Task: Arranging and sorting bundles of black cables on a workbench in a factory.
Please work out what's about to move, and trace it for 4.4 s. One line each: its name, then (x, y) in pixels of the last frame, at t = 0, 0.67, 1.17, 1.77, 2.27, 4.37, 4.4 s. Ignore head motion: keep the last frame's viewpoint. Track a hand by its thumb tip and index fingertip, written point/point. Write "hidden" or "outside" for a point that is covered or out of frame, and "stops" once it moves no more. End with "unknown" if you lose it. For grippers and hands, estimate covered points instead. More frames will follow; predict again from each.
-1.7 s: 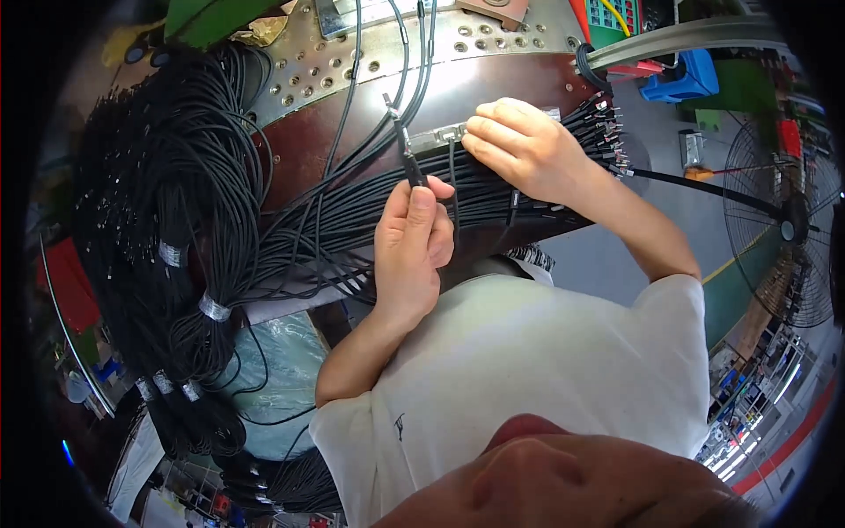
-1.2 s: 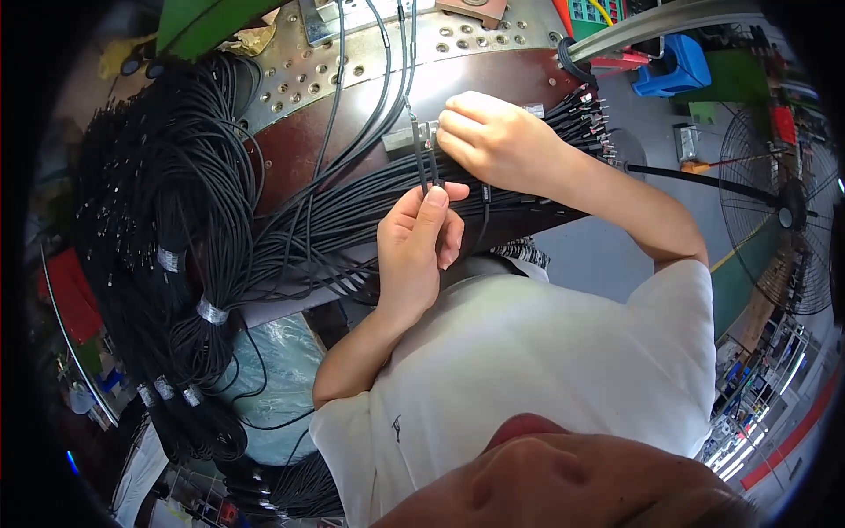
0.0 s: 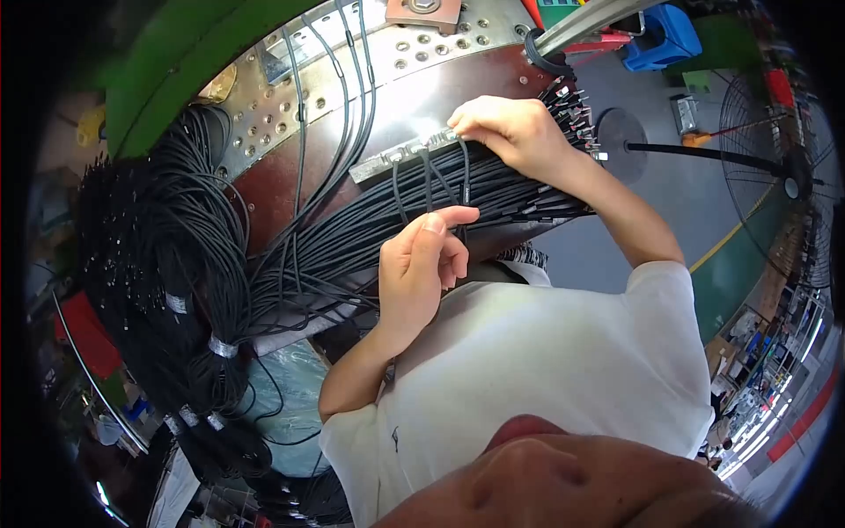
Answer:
slotted metal fixture bar: hidden hidden hidden (367, 49) (383, 88) stops
small bunch of black cables: (343, 143) (343, 143) (367, 107) (342, 154) hidden hidden hidden
small bunch of black cables: (433, 205) (454, 192) (456, 210) (456, 210) (458, 225) (371, 130) (371, 130)
black plastic molding runner: hidden hidden hidden (355, 62) (392, 101) stops
left hand: (434, 214)/(471, 216) (467, 229)/(465, 209) (362, 32)/(395, 36) (319, 160)/(327, 199) (279, 225)/(319, 240) (314, 44)/(286, 40) (315, 43)/(284, 39)
right hand: (471, 130)/(466, 124) (487, 131)/(485, 118) (427, 24)/(421, 18) (379, 66)/(367, 52) (440, 155)/(431, 133) (402, 14)/outside (406, 13)/outside

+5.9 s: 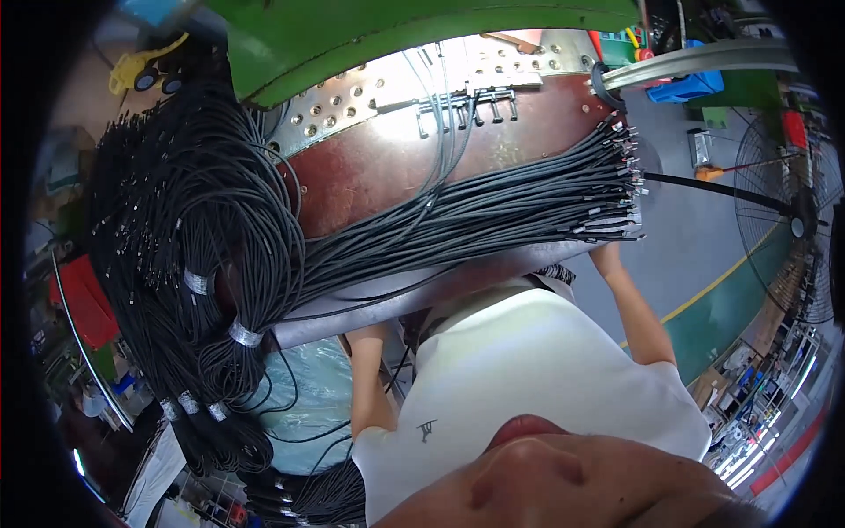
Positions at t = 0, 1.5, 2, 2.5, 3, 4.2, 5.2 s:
slotted metal fixture bar: (458, 92) (456, 95) (510, 129) (513, 154) (507, 157) (500, 156) (518, 152)
small bunch of black cables: hidden (297, 279) (603, 222) (478, 227) (486, 230) (496, 221) (538, 217)
left hand: (381, 295)/(368, 276) (316, 269)/(313, 258) (620, 231)/(618, 245) (487, 206)/(505, 197) (477, 204)/(506, 210) (472, 197)/(494, 201) (538, 256)/(520, 273)
right hand: (586, 232)/(581, 219) (493, 98)/(491, 80) (528, 129)/(520, 116) (539, 156)/(536, 143) (507, 167)/(504, 157) (544, 149)/(545, 144) (562, 146)/(565, 137)

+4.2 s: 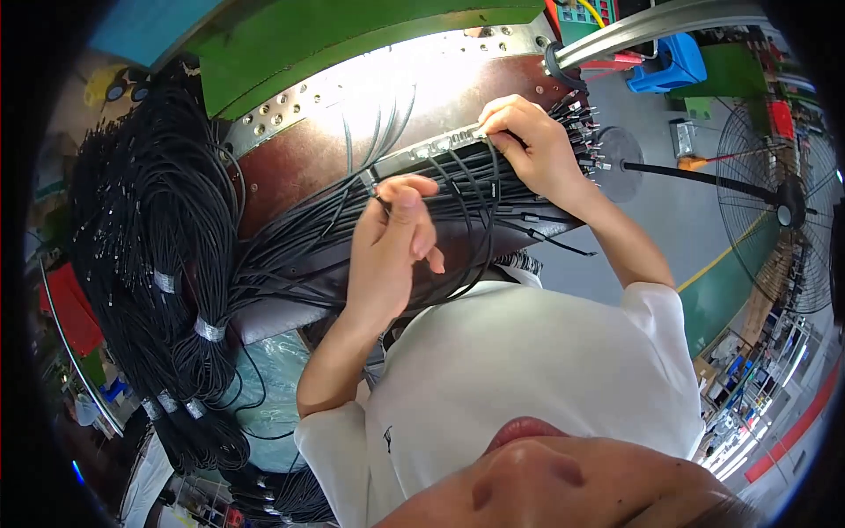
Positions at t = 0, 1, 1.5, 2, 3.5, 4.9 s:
slotted metal fixture bar: (442, 144) (458, 138) (457, 139) (451, 143) (341, 34) hidden
small bunch of black cables: (374, 145) (374, 145) (374, 145) (383, 96) hidden hidden
small bunch of black cables: (436, 211) (481, 205) (479, 199) (484, 199) (415, 138) (389, 136)
left hand: (404, 187)/(432, 191) (479, 246)/(466, 265) (415, 165)/(422, 154) (373, 13)/(389, 23) (424, 132)/(456, 167) (328, 33)/(308, 20)
right hand: (491, 135)/(491, 129) (509, 130)/(511, 120) (508, 130)/(503, 117) (433, 3)/outside (383, 36)/(356, 19) (411, 25)/(403, 6)

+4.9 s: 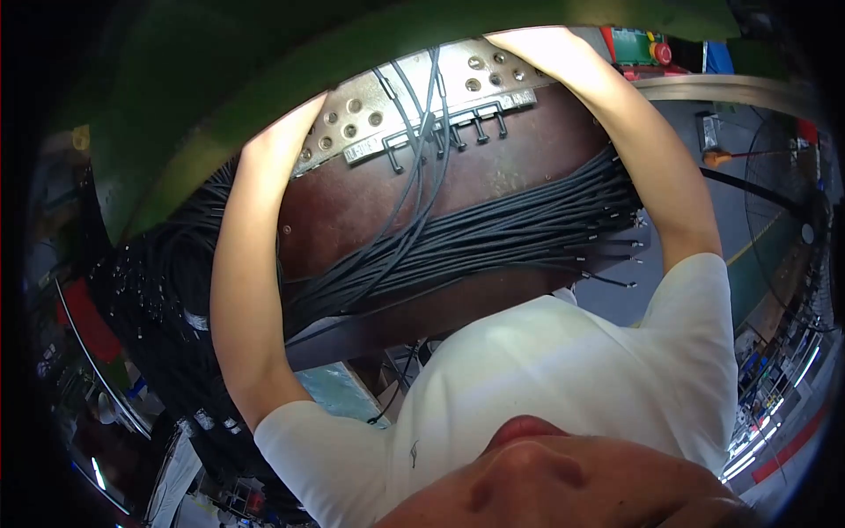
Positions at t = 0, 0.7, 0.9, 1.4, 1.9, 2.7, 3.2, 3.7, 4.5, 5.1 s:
slotted metal fixture bar: (440, 124) (440, 124) (440, 124) (440, 124) (421, 133) hidden hidden hidden (484, 182) (494, 181)
small bunch of black cables: (425, 152) (400, 183) stops
small bunch of black cables: hidden hidden hidden hidden hidden (295, 272) (538, 226) (608, 235) (474, 252) (462, 276)
black plastic molding runner: (445, 129) (445, 129) (445, 129) (445, 129) (421, 132) hidden hidden hidden hidden hidden
left hand: (356, 46)/(329, 30) (376, 318)/(369, 308) (376, 317)/(366, 307) (374, 313)/(368, 303) (540, 278)/(522, 189) (295, 274)/(291, 259) (521, 257)/(491, 239) (599, 256)/(596, 240) (477, 248)/(501, 233) (456, 271)/(488, 275)
right hand: (450, 34)/(437, 9) (587, 238)/(586, 220) (584, 234)/(585, 220) (579, 233)/(583, 217) (448, 131)/(432, 83) (670, 170)/(683, 156) (626, 198)/(647, 174) (658, 194)/(616, 183) (501, 181)/(499, 152) (462, 188)/(462, 180)

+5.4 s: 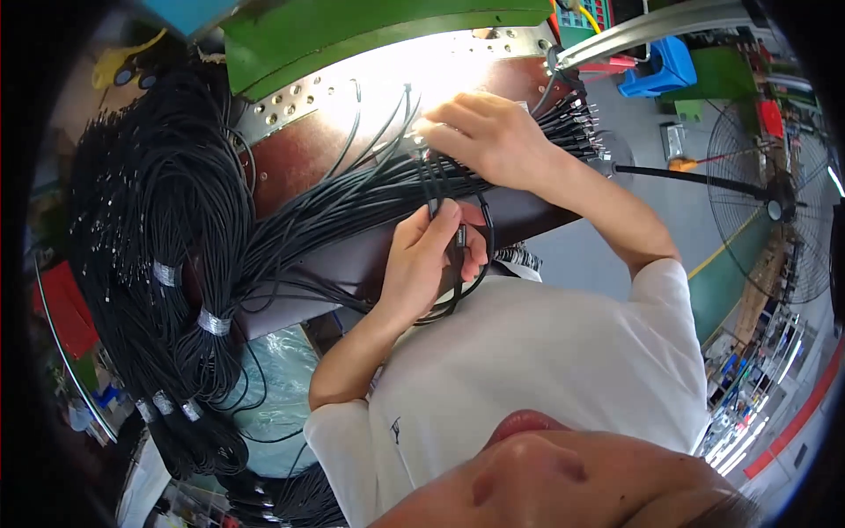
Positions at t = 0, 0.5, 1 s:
small bunch of black cables: (452, 218) (450, 207) (470, 200)
left hand: (449, 207)/(478, 225) (445, 190)/(483, 213) (480, 189)/(506, 223)
right hand: (444, 144)/(426, 133) (455, 148)/(456, 136) (486, 132)/(487, 126)

